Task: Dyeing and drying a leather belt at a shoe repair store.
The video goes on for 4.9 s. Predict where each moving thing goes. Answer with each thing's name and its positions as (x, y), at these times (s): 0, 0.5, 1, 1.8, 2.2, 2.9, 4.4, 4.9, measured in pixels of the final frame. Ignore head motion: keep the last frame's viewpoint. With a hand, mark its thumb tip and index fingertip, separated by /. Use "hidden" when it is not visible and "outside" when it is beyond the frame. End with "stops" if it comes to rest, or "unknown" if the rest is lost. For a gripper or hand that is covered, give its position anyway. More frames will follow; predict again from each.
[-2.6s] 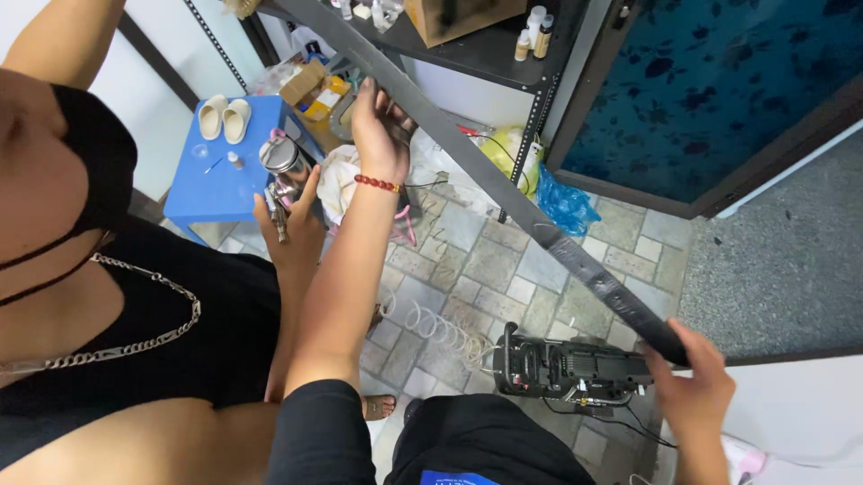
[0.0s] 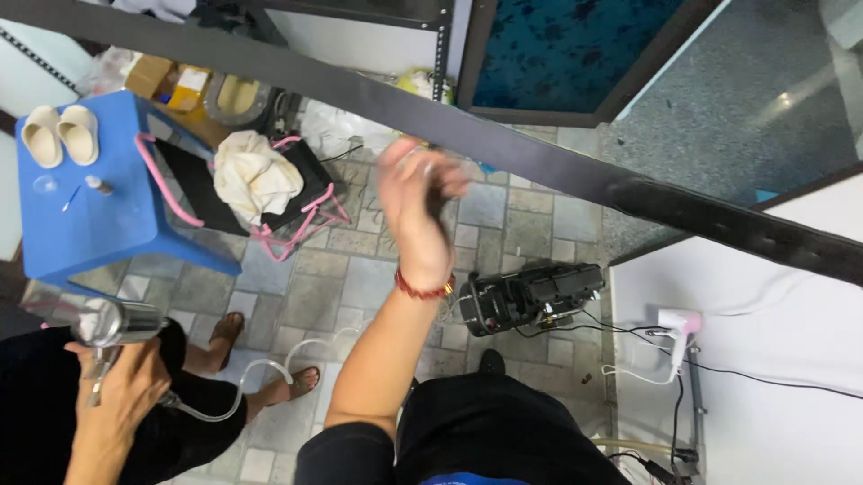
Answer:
black leather belt with yellow-taped back: hidden hidden (432, 93) (408, 92) (418, 85) (401, 100) (389, 121) (388, 105)
left hand: (435, 176)/(415, 156) (535, 205)/(511, 125) (553, 182)/(538, 106) (449, 211)/(452, 213) (388, 237)/(418, 175) (428, 274)/(432, 221) (474, 195)/(471, 154) (477, 172)/(482, 140)

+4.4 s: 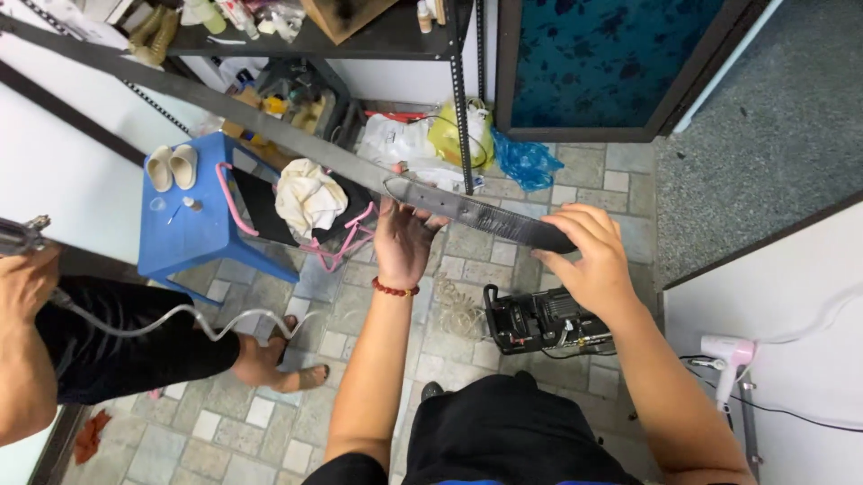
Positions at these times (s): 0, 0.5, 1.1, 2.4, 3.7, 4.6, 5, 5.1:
black leather belt with yellow-taped back: (297, 140) (293, 127) (309, 131) (269, 132) (302, 130) (306, 127) (277, 157) (281, 182)
left hand: (389, 201)/(399, 166) (386, 181)/(400, 153) (416, 171)/(433, 153) (377, 164)/(399, 133) (403, 172)/(421, 152) (368, 182)/(396, 162) (363, 195)/(386, 170) (357, 206)/(378, 183)
right hand: (537, 255)/(547, 220) (542, 235)/(562, 206) (576, 229)/(606, 200) (619, 179)/(594, 174) (587, 201)/(595, 181) (587, 195)/(592, 168) (578, 252)/(576, 251) (574, 273)/(567, 276)

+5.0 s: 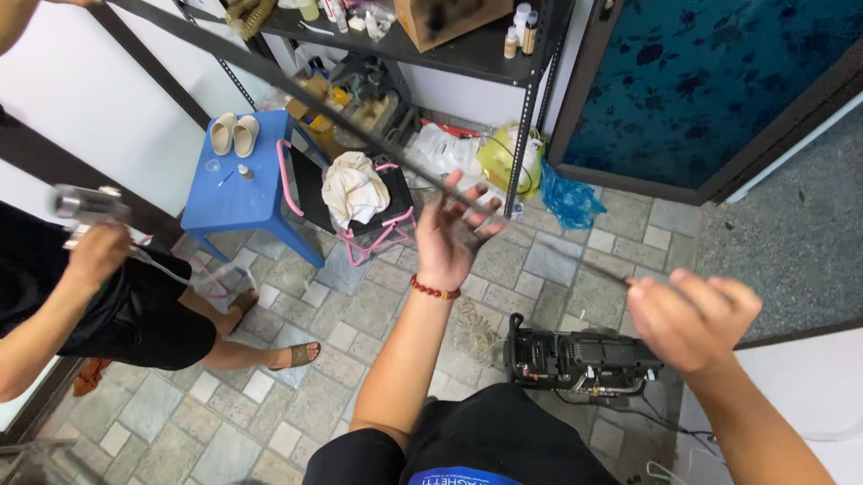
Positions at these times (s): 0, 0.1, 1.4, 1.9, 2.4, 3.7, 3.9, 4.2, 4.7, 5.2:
black leather belt with yellow-taped back: (371, 141) (368, 165) (343, 199) (346, 199) (351, 201) (357, 206) (359, 200) (423, 186) (411, 93) (400, 88)
left hand: (436, 194)/(460, 176) (428, 203)/(450, 187) (398, 245)/(419, 194) (402, 244)/(424, 193) (402, 247)/(426, 192) (401, 251)/(428, 190) (404, 246)/(429, 188) (408, 233)/(438, 178) (440, 230)/(440, 208) (485, 192)/(477, 129)
right hand: (637, 294)/(639, 292) (628, 314)/(624, 314) (638, 379)/(627, 372) (633, 371)/(619, 370) (637, 391)/(625, 381) (640, 386)/(628, 381) (645, 377)/(632, 372) (664, 303)/(675, 285) (701, 211)/(723, 184) (681, 197)/(703, 173)

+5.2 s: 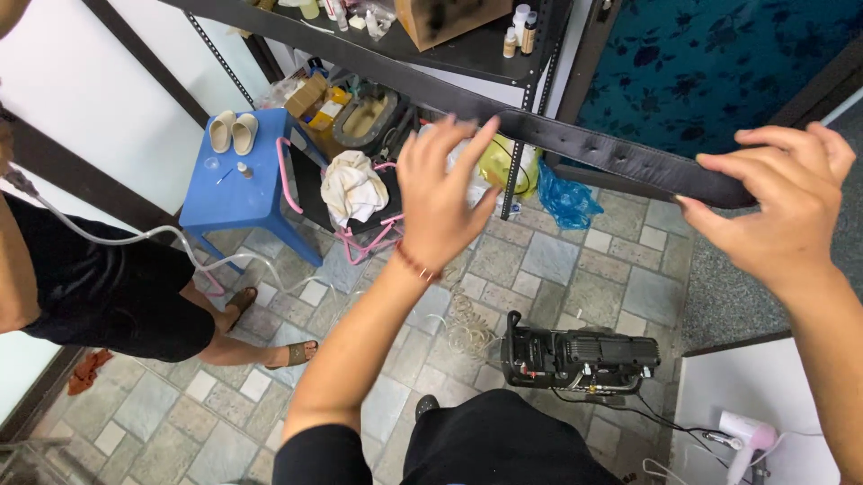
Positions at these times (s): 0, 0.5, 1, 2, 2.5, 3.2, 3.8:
left hand: (495, 188)/(491, 124) (594, 135)/(604, 125) (584, 144)/(601, 129) (454, 317)/(444, 288) (411, 321)/(385, 287) (410, 318)/(382, 280) (405, 317)/(376, 280)
right hand: (689, 195)/(712, 171) (703, 202)/(740, 168) (712, 213)/(741, 182) (734, 192)/(745, 178) (710, 190)/(739, 166) (702, 196)/(726, 178) (694, 194)/(720, 180)

